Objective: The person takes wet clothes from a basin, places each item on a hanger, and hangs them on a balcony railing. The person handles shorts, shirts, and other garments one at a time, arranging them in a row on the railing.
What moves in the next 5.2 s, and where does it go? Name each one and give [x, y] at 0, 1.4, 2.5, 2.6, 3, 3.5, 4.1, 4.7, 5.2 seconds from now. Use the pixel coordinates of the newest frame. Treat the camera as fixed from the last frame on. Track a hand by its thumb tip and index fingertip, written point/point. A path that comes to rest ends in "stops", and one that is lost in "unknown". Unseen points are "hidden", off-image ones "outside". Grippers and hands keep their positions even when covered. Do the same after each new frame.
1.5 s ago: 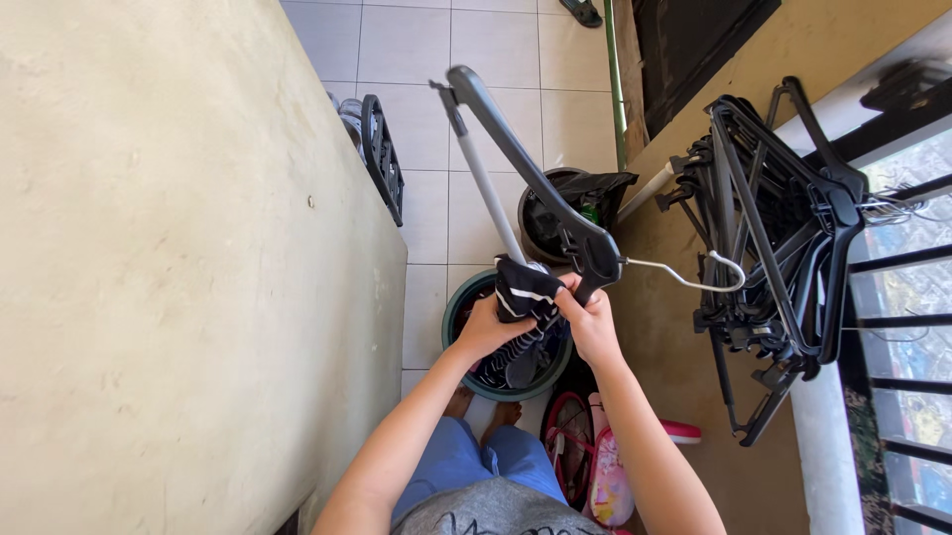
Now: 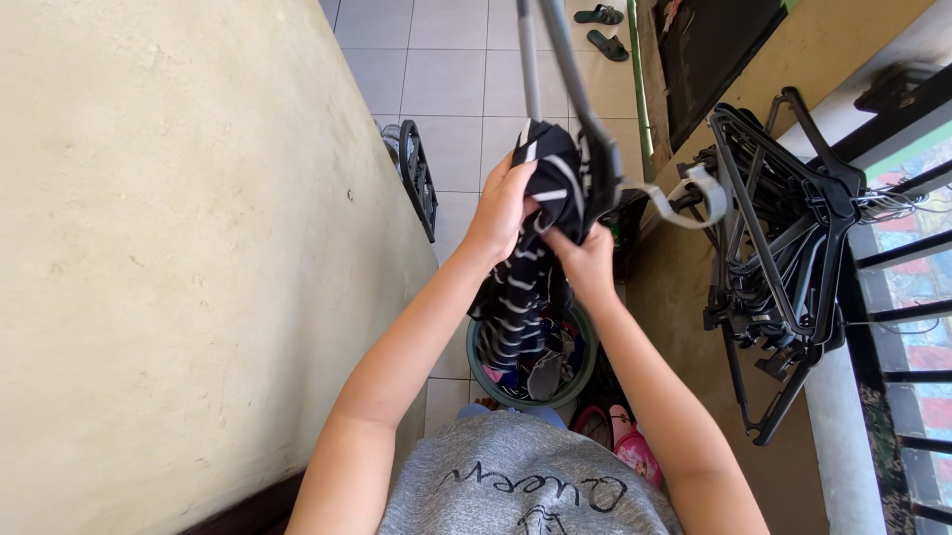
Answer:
black and white striped shirt: [528, 245] [530, 229] [537, 285] [523, 289] [479, 265] [443, 268] [475, 282] [497, 275] [521, 287]
black hanger with gray bar: [588, 149] [660, 178] [597, 154] [614, 152] [648, 234] [565, 222] [572, 178] [508, 193] [533, 210]
left hand: [527, 163]/[546, 147] [516, 142]/[544, 141] [502, 226]/[514, 215] [501, 224]/[512, 231] [463, 192]/[486, 173] [477, 206]/[489, 175] [510, 195]/[509, 177] [456, 200]/[458, 184] [480, 212]/[475, 202]
right hand: [541, 233]/[544, 218] [585, 242]/[591, 234] [603, 218]/[602, 221] [627, 215]/[622, 218] [678, 255]/[654, 276] [607, 231]/[618, 241] [528, 262]/[530, 253] [656, 239]/[655, 222] [624, 234]/[614, 200]

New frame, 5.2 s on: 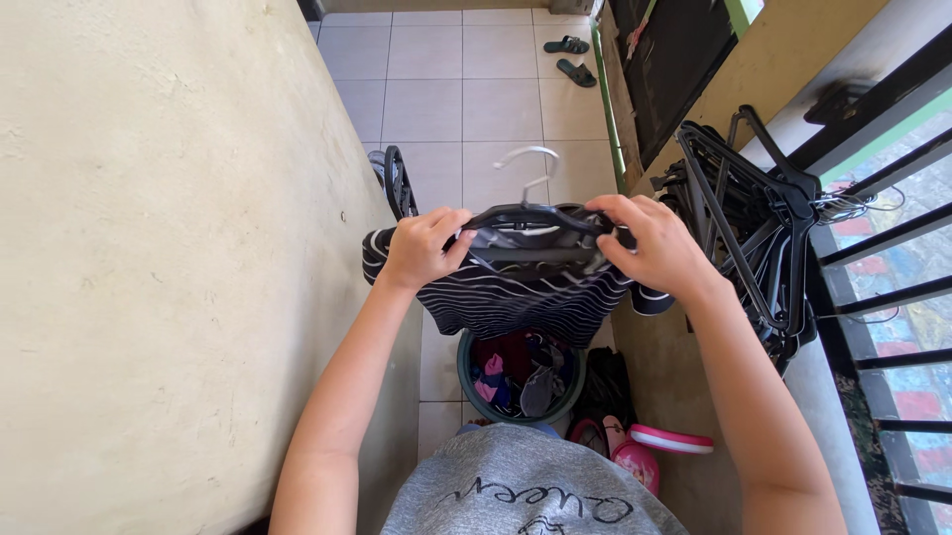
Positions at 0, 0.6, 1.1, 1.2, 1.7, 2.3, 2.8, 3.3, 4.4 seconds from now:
black and white striped shirt: [518, 297] [530, 302] [621, 368] [644, 388] [737, 509] outside outside hidden hidden
black hanger with gray bar: [524, 223] [567, 208] [707, 268] [754, 301] outside outside hidden hidden hidden
left hand: [473, 228]/[468, 219] [480, 208]/[454, 197] [611, 261]/[610, 243] [646, 288]/[646, 272] [879, 440]/[870, 421] outside unknown
right hand: [611, 240]/[599, 209] [649, 279]/[666, 259] [762, 375]/[788, 336] [804, 414]/[836, 375] outside outside unknown

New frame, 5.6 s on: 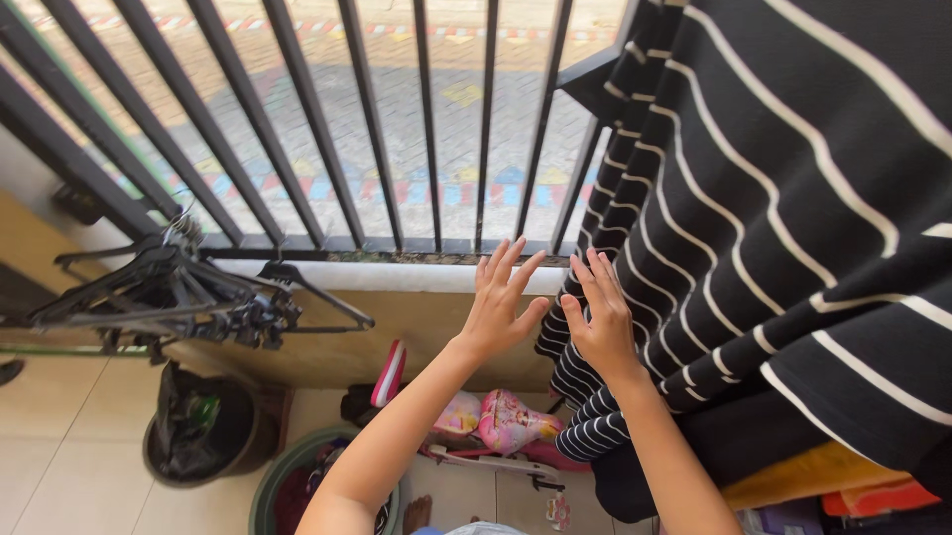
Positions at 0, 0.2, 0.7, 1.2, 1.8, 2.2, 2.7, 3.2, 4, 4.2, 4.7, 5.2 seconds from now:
maroon shirt: [295, 498] [295, 498] [295, 498] [295, 498] [295, 498] [295, 498] [295, 498] [295, 498] [162, 527] outside outside outside
left hand: [546, 301]/[542, 253] [500, 323]/[489, 277] [339, 400]/[312, 361] [214, 502]/[172, 476] outside outside outside outside outside outside outside outside
right hand: [565, 296]/[573, 259] [516, 310]/[518, 273] [354, 380]/[341, 347] [237, 479]/[208, 450] [171, 534]/[145, 519] outside/[148, 524] outside/[195, 525] [199, 528]/[185, 516] outside/[191, 531] outside/[197, 528] outside outside

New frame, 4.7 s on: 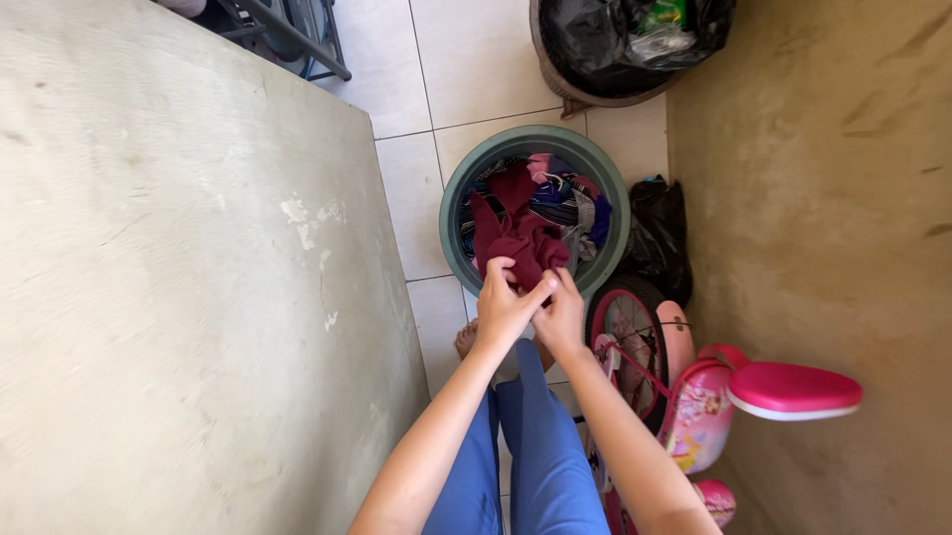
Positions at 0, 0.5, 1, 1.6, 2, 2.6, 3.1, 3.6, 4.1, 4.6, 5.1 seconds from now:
maroon shirt: [516, 238] [537, 365] outside outside outside hidden hidden hidden hidden hidden hidden
left hand: [544, 283]/[515, 269] [507, 332]/[508, 324] outside outside outside outside outside outside unknown
right hand: [528, 292]/[543, 283] [538, 383]/[551, 347] [678, 505]/[678, 475] outside/[937, 434] outside outside outside outside outside outside unknown

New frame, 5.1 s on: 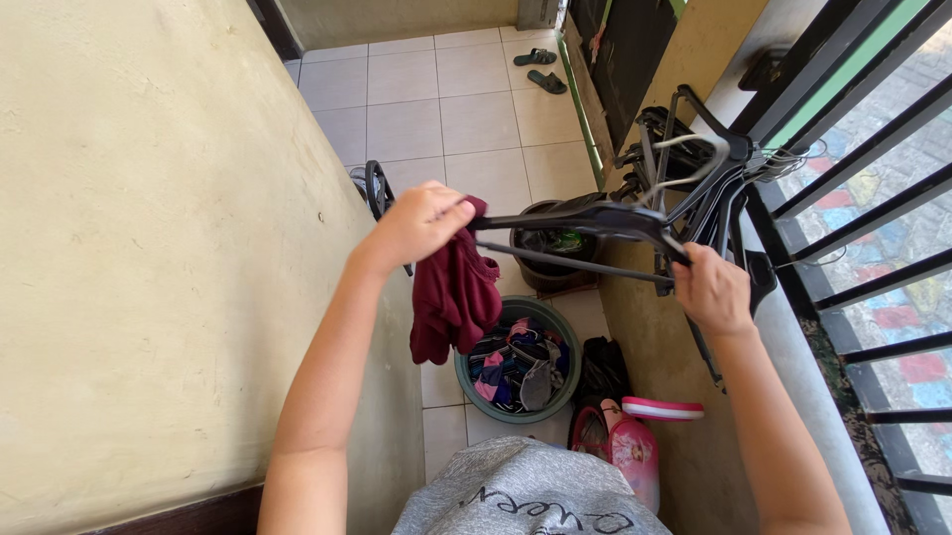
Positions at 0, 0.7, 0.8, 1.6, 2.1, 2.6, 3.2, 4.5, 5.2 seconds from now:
maroon shirt: [452, 290] [501, 296] [496, 294] [488, 298] [514, 316] [621, 365] [739, 492] hidden hidden
black hanger with black bar: [625, 227] [575, 220] [565, 222] [487, 241] [511, 244] [661, 256] [846, 429] hidden hidden
left hand: [474, 206]/[453, 221] [513, 225]/[492, 234] [504, 226]/[487, 233] [442, 244]/[443, 240] [474, 246]/[470, 250] [584, 257]/[574, 244] [744, 369]/[716, 343] unknown
right hand: [676, 258]/[685, 248] [530, 270]/[525, 262] [529, 287]/[530, 276] [593, 260]/[575, 233] [619, 290]/[620, 276] [767, 361]/[772, 352] outside unknown

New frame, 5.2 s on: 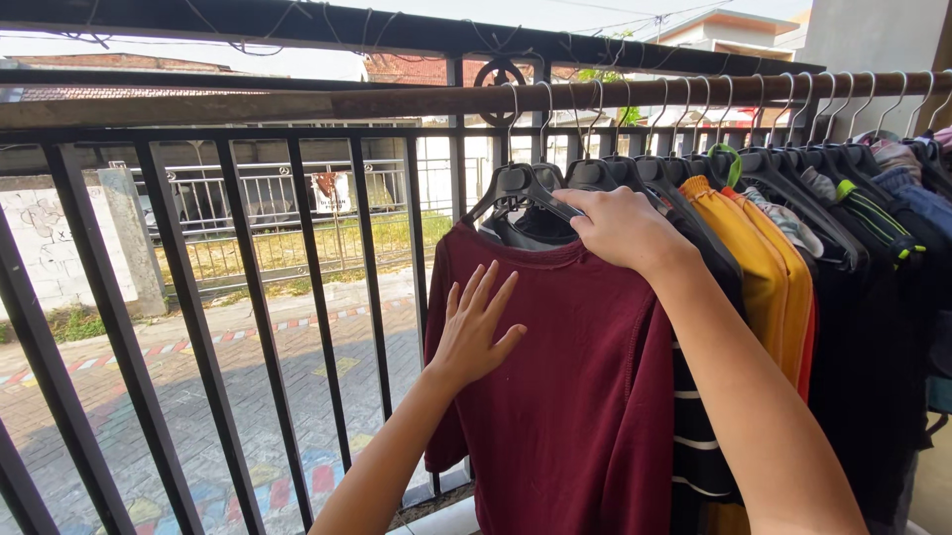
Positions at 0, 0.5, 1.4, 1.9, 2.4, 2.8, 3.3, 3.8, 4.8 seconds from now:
maroon shirt: [553, 386] [529, 393] [529, 393] [529, 393] [529, 393] [529, 393] [529, 393] [529, 393] hidden
left hand: [524, 330]/[513, 273] [539, 358]/[530, 299] [509, 479]/[491, 417] outside/[436, 502] outside outside outside outside outside
right hand: [575, 218]/[557, 191] [555, 286]/[550, 256] [533, 483]/[526, 437] outside/[465, 507] outside outside outside outside outside

